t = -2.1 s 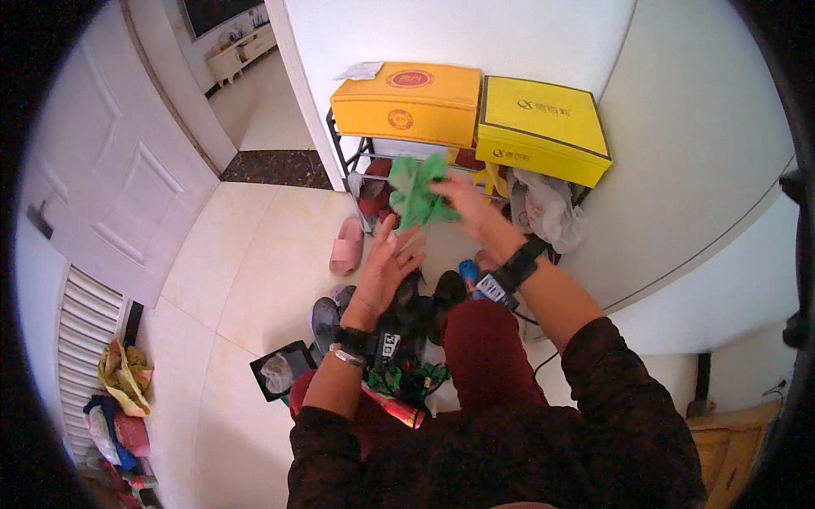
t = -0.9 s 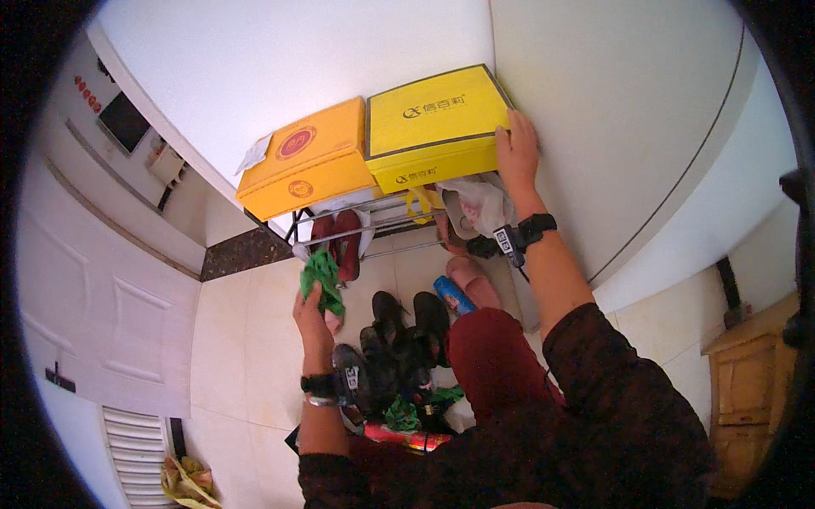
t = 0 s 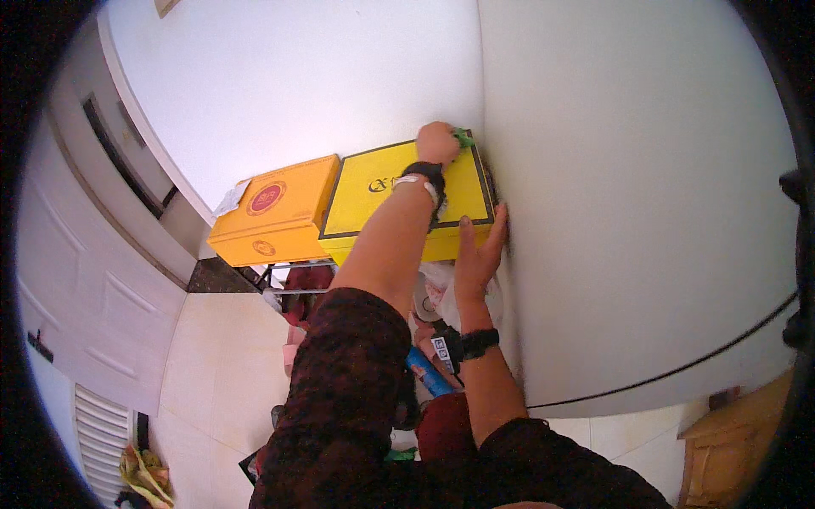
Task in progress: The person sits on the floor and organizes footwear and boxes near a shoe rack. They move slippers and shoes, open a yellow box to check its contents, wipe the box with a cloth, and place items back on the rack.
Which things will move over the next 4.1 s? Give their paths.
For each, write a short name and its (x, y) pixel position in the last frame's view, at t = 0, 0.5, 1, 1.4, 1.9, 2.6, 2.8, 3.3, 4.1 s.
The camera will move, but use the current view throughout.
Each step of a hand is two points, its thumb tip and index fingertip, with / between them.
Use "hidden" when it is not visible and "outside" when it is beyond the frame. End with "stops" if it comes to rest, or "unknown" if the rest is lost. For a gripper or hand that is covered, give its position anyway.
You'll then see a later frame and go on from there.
green cloth: (462, 139) (482, 202) (287, 318) (268, 404) (258, 401) (264, 400) (267, 399) (258, 395) (219, 414)
orange shoebox with red logo: (274, 213) (274, 213) (274, 213) (274, 213) (291, 211) (282, 213) (273, 219) (279, 224) hidden
left hand: (452, 142)/(452, 137) (461, 200)/(477, 195) (278, 317)/(284, 310) (260, 403)/(262, 393) (252, 404)/(252, 393) (259, 405)/(257, 393) (262, 405)/(260, 393) (251, 399)/(250, 388) (211, 414)/(210, 405)
right hand: (468, 220)/(501, 204) (467, 217)/(502, 201) (472, 211)/(507, 197) (330, 237)/(333, 219) (322, 235)/(326, 241) (323, 213)/(327, 190) (309, 222)/(312, 199) (324, 248)/(340, 232) (309, 214)/(326, 203)

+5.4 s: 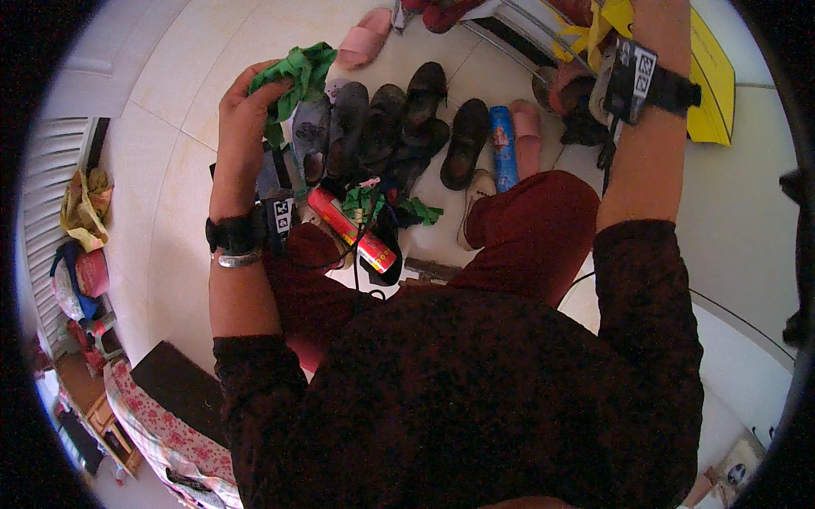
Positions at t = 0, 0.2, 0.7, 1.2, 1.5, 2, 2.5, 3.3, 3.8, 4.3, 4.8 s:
green cloth: (295, 80) (295, 80) (271, 78) (213, 155) (262, 172) (370, 161) (291, 176) (281, 207) (230, 211) (241, 202) (255, 192)
orange shoebox with red logo: hidden hidden (511, 20) (356, 188) (355, 191) (366, 192) (360, 187) (359, 185) (383, 197) (389, 195) (389, 195)
pair of black shoes: (446, 122) (446, 122) (446, 122) (446, 122) (446, 122) (446, 122) (446, 122) (446, 122) (446, 122) (454, 102) (451, 95)
left hand: (284, 82)/(286, 66) (284, 80)/(285, 64) (257, 77)/(259, 66) (201, 157)/(202, 148) (252, 168)/(251, 158) (368, 173)/(366, 156) (294, 181)/(289, 168) (283, 201)/(281, 190) (228, 217)/(230, 202) (238, 210)/(238, 196) (251, 200)/(251, 185)

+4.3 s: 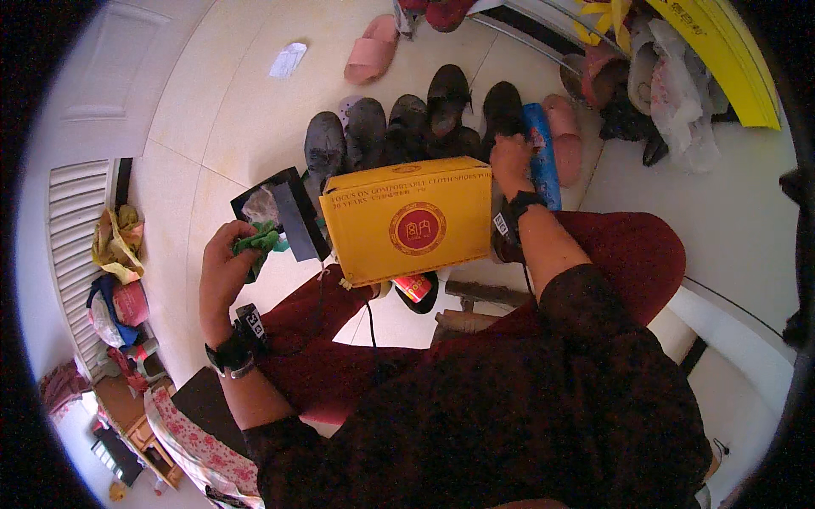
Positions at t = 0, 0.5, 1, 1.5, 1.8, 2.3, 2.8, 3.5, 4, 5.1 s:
green cloth: (257, 244) (268, 235) (283, 222) (293, 224) (298, 224) (310, 204) (312, 208) (326, 208) (318, 227) hidden
pair of black shoes: (475, 111) (471, 104) (483, 91) (513, 60) (544, 45) (527, 21) (537, 15) (533, 8) (531, 17) (531, 17)
white plastic bag: (684, 99) (684, 99) (684, 99) (684, 99) (684, 99) (684, 99) (684, 99) (684, 99) (691, 102) (422, 189)
left hand: (255, 253)/(254, 238) (266, 243)/(264, 228) (273, 230)/(272, 212) (276, 228)/(278, 208) (282, 229)/(283, 211) (299, 216)/(299, 200) (297, 224)/(299, 205) (306, 221)/(311, 203) (301, 232)/(306, 215) (430, 170)/(407, 121)
right hand: (496, 148)/(497, 138) (447, 153)/(452, 130) (483, 64)/(486, 69) (487, 90)/(507, 78) (511, 67)/(520, 61) (497, 46)/(502, 42) (513, 33)/(519, 30) (505, 52)/(507, 31) (665, 90)/(689, 78) (410, 152)/(402, 134)

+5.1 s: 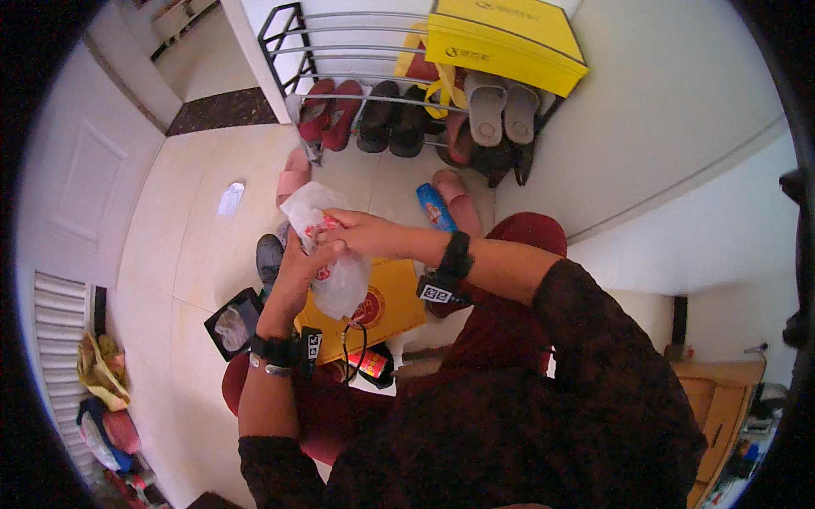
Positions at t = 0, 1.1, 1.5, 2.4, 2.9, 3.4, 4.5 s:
green cloth: hidden (309, 270) (294, 244) (313, 240) stops
white plastic bag: (330, 252) (330, 210) (360, 160) (334, 183) (338, 264) (323, 282) (318, 228)
left hand: (335, 243)/(318, 220) (310, 232)/(315, 239) (297, 240)/(295, 230) (349, 241)/(302, 192) (314, 257)/(307, 234) (288, 258)/(262, 217) (265, 257)/(241, 227)
right hand: (321, 236)/(316, 229) (368, 171)/(364, 182) (409, 134)/(410, 151) (382, 176)/(386, 193) (358, 234)/(375, 248) (371, 275)/(383, 285) (361, 207)/(361, 210)

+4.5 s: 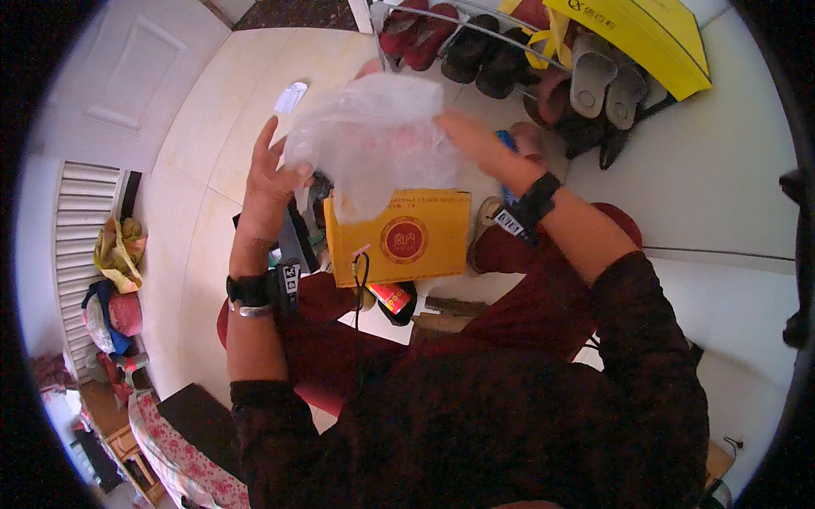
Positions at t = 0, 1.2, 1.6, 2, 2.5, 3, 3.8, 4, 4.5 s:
white plastic bag: (376, 140) (397, 199) (403, 150) (367, 133) (369, 147) (332, 145) (416, 129) (375, 160) (372, 162)
left hand: (305, 161)/(286, 123) (359, 160)/(360, 123) (351, 154)/(350, 155) (316, 142)/(334, 137) (316, 167)/(340, 155) (273, 154)/(299, 146) (332, 202)/(350, 195) (277, 171)/(291, 159) (287, 161)/(305, 138)
right hand: (433, 130)/(432, 133) (382, 165)/(385, 164) (415, 122)/(417, 120) (375, 167)/(373, 154) (377, 192)/(370, 178) (397, 164)/(397, 159) (435, 138)/(445, 135) (428, 166)/(437, 140) (428, 130)/(419, 137)

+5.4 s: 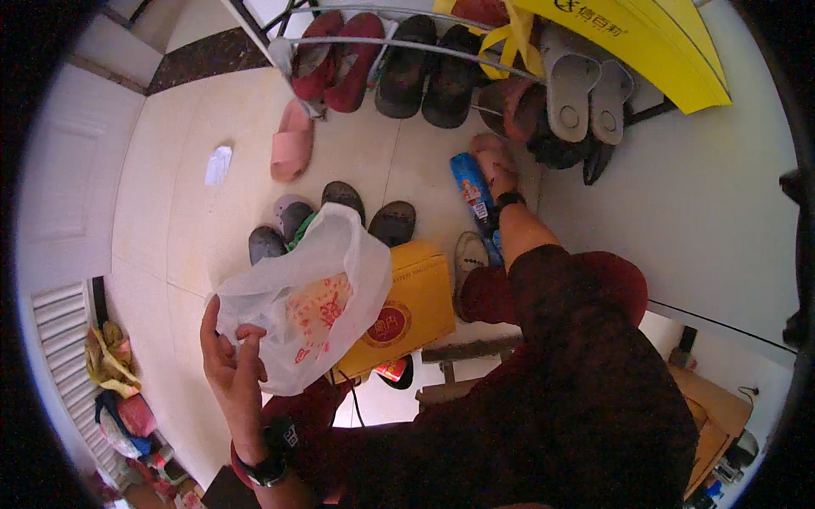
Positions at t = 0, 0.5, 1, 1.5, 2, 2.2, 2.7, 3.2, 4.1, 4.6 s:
white plastic bag: (309, 302) (295, 302) (231, 347) (237, 360) (247, 390) (258, 359) (226, 317) (225, 293) (221, 369) (229, 451)
pink slipper: (493, 162) (412, 185) (342, 303) (263, 331) (272, 327) (265, 305) (219, 338) (244, 295) (213, 407) hidden
pink slipper: (292, 140) (292, 140) (292, 140) (292, 140) (292, 140) (292, 140) (292, 140) (301, 139) (271, 260) (341, 337)
left hand: (246, 337)/(216, 299) (230, 326)/(193, 288) (280, 345)/(248, 304) (208, 354)/(184, 319) (223, 382)/(199, 321) (184, 380)/(156, 332) (208, 368)/(174, 331) (221, 390)/(192, 354) (188, 380)/(174, 337) (180, 444)/(148, 371)
right hand: (476, 162)/(480, 148) (419, 169)/(411, 167) (311, 281)/(310, 274) (252, 300)/(254, 297) (251, 293)/(255, 287) (264, 302)/(266, 275) (284, 162)/(282, 158) (293, 137)/(301, 118) (251, 258)/(226, 244) (315, 342)/(272, 314)

